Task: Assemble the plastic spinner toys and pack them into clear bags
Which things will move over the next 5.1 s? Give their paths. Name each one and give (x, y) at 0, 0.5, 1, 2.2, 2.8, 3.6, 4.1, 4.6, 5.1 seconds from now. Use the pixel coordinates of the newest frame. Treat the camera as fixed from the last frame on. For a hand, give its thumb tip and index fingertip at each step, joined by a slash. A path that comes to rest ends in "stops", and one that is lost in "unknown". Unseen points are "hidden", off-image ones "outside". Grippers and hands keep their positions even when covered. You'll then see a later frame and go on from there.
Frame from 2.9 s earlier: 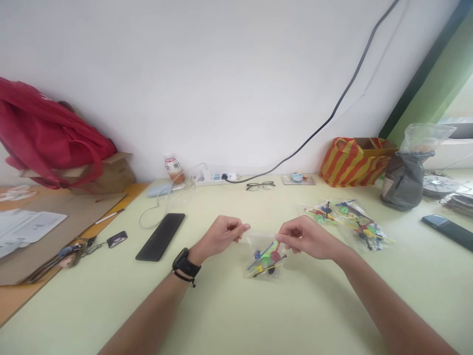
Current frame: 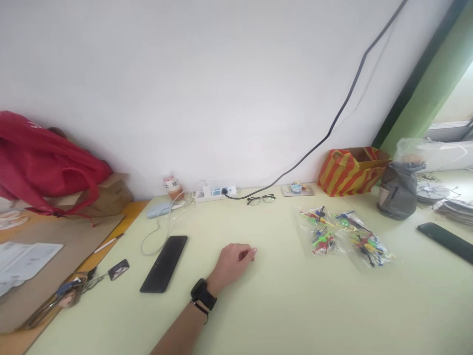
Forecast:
clear plastic bag: (322, 243) (322, 243) (322, 243) (322, 241) (273, 272) (258, 262) (285, 213) hidden hidden
green spinner disc: hidden hidden hidden hidden (273, 266) (262, 262) (252, 260) stops
yellow spinner disc: hidden hidden hidden hidden hidden hidden hidden (245, 240) (235, 251)
left hand: (255, 250)/(251, 265) (253, 250)/(249, 266) (253, 249)/(249, 264) (249, 246)/(253, 251) (266, 267)/(264, 258) (260, 260)/(256, 242) (259, 254)/(256, 242) (251, 256)/(250, 233) (243, 264)/(237, 242)

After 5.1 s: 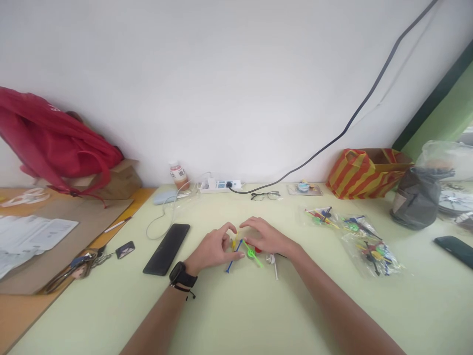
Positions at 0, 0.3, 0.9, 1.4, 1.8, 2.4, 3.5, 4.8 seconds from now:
blue spinner disc: (241, 249) (241, 251) (232, 238) (235, 225) (234, 232) (238, 228) hidden hidden
green spinner disc: (251, 252) (251, 252) (251, 252) (251, 252) (251, 252) (251, 252) (242, 228) (241, 236)
blue spinner stick: (234, 256) (235, 249) (237, 235) (236, 224) (234, 232) (240, 229) hidden (246, 231)
green spinner stick: (254, 256) (254, 256) (254, 256) (254, 256) (254, 256) (254, 256) (243, 227) (245, 234)
left hand: (242, 257)/(238, 236) (237, 255)/(242, 243) (231, 243)/(237, 233) (239, 232)/(236, 223) (233, 231)/(226, 229) (240, 233)/(240, 223) (233, 228)/(235, 217) (243, 239)/(248, 237)
right hand: (246, 239)/(238, 231) (247, 241)/(239, 241) (278, 241)/(275, 243) (236, 225)/(237, 223) (236, 236)/(235, 230) (240, 230)/(239, 227) (248, 232)/(247, 228) (254, 237)/(251, 234)

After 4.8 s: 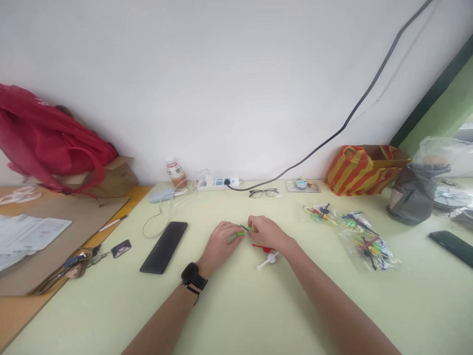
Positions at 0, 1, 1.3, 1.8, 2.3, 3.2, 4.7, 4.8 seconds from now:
yellow spinner disc: hidden (246, 224) (239, 228) (234, 240) (229, 238) (226, 235) stops
red spinner disc: (266, 249) (266, 249) (266, 249) (266, 249) (266, 249) (241, 230) hidden hidden
white spinner disc: (271, 257) (271, 257) (271, 257) (271, 257) (271, 257) (271, 257) (242, 230) (241, 230)
red spinner stick: (264, 248) (264, 248) (264, 248) (264, 248) (264, 248) (241, 226) hidden hidden
white spinner stick: (268, 260) (268, 260) (268, 260) (268, 260) (268, 260) (268, 260) (244, 231) (243, 229)
left hand: (242, 236)/(247, 235) (245, 235)/(245, 226) (237, 231)/(240, 227) (236, 243)/(235, 238) (233, 241)/(234, 229) (242, 236)/(242, 234) (242, 236)/(243, 226) (243, 236)/(245, 231)
right hand: (252, 235)/(250, 231) (244, 231)/(249, 225) (240, 228)/(238, 223) (258, 226)/(257, 220) (249, 225)/(248, 219) (244, 232)/(243, 232) (246, 236)/(245, 231) (244, 236)/(242, 230)

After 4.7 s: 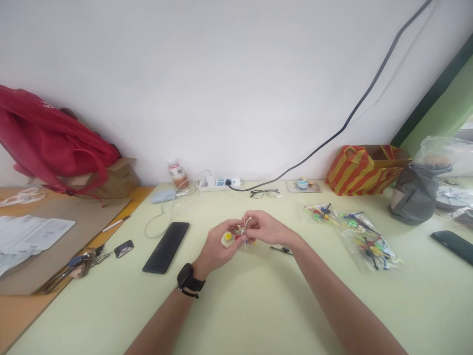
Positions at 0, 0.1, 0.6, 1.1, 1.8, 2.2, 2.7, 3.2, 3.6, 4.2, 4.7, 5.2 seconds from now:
white spinner disc: (243, 230) (243, 230) (231, 252) (229, 248) (226, 243) stops
black spinner disc: (285, 249) (285, 249) (285, 249) (289, 244) (258, 224) (242, 238) (236, 248) (235, 245) stops
blue spinner stick: (248, 232) (248, 232) (248, 232) (248, 232) (248, 232) (248, 232) (248, 232) hidden hidden hidden (239, 238) hidden
yellow spinner stick: hidden hidden (247, 234) (247, 234) (247, 234) (247, 234) (247, 234) (245, 236) (244, 238) (241, 240) stops
red spinner stick: hidden hidden (251, 231) (251, 231) (251, 231) (251, 231) (251, 231) hidden hidden hidden (245, 239) hidden
black spinner stick: (281, 249) (281, 249) (281, 249) (285, 241) (260, 226) (243, 228) (258, 234) (250, 239) (244, 244) (245, 243) (242, 238) hidden
left hand: (243, 236)/(245, 226) (244, 236)/(247, 231) (234, 256)/(234, 256) (241, 243)/(244, 223) (229, 227)/(232, 215) (242, 244)/(241, 242) (235, 253)/(238, 245) (237, 243)/(241, 222) (229, 247)/(228, 220) (236, 247)/(236, 221) (235, 246)/(239, 225) (235, 246)/(240, 225)
right hand: (248, 236)/(246, 230) (246, 236)/(244, 230) (255, 231)/(255, 227) (294, 252)/(293, 253) (259, 226)/(258, 229) (245, 235)/(244, 235) (257, 230)/(254, 226) (243, 236)/(240, 235) (243, 235)/(238, 228) (246, 238)/(238, 231) (249, 253)/(241, 240) (246, 250)/(238, 240)

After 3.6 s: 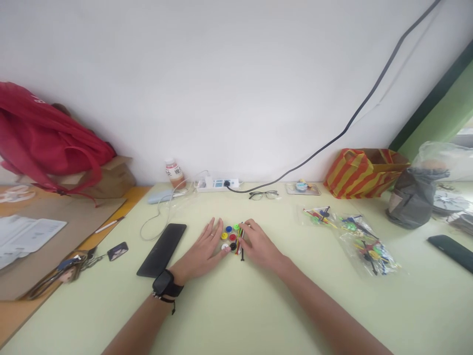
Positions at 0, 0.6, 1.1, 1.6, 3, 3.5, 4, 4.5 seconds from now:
black spinner stick: (242, 248) (244, 247) (241, 242) hidden hidden hidden hidden (256, 244)
left hand: (227, 250)/(226, 222) (235, 250)/(234, 223) (233, 249)/(238, 227) (234, 249)/(238, 227) (239, 256)/(242, 250) (240, 258)/(246, 251) (233, 248)/(239, 235) (237, 252)/(241, 230)
right hand: (242, 238)/(236, 231) (244, 241)/(237, 234) (247, 256)/(239, 243) (244, 254)/(236, 243) (249, 242)/(245, 246) (248, 239)/(245, 242) (252, 241)/(245, 240) (259, 239)/(253, 239)

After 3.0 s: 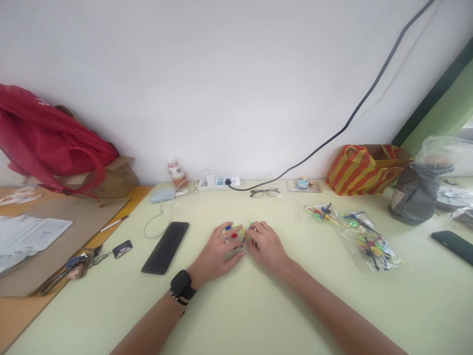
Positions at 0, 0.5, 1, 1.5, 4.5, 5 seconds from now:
clear plastic bag: (320, 212) (320, 212) (320, 212) (320, 212) (312, 197) hidden
black spinner stick: hidden hidden hidden (256, 241) (244, 247) (244, 247)
left hand: (240, 252)/(244, 247) (241, 254)/(248, 247) (234, 245)/(240, 232) (238, 249)/(243, 227) unknown
right hand: (251, 239)/(247, 243) (250, 236)/(247, 239) (253, 238)/(247, 237) (260, 236)/(255, 236) (332, 186)/(333, 184) (297, 204)/(299, 210)

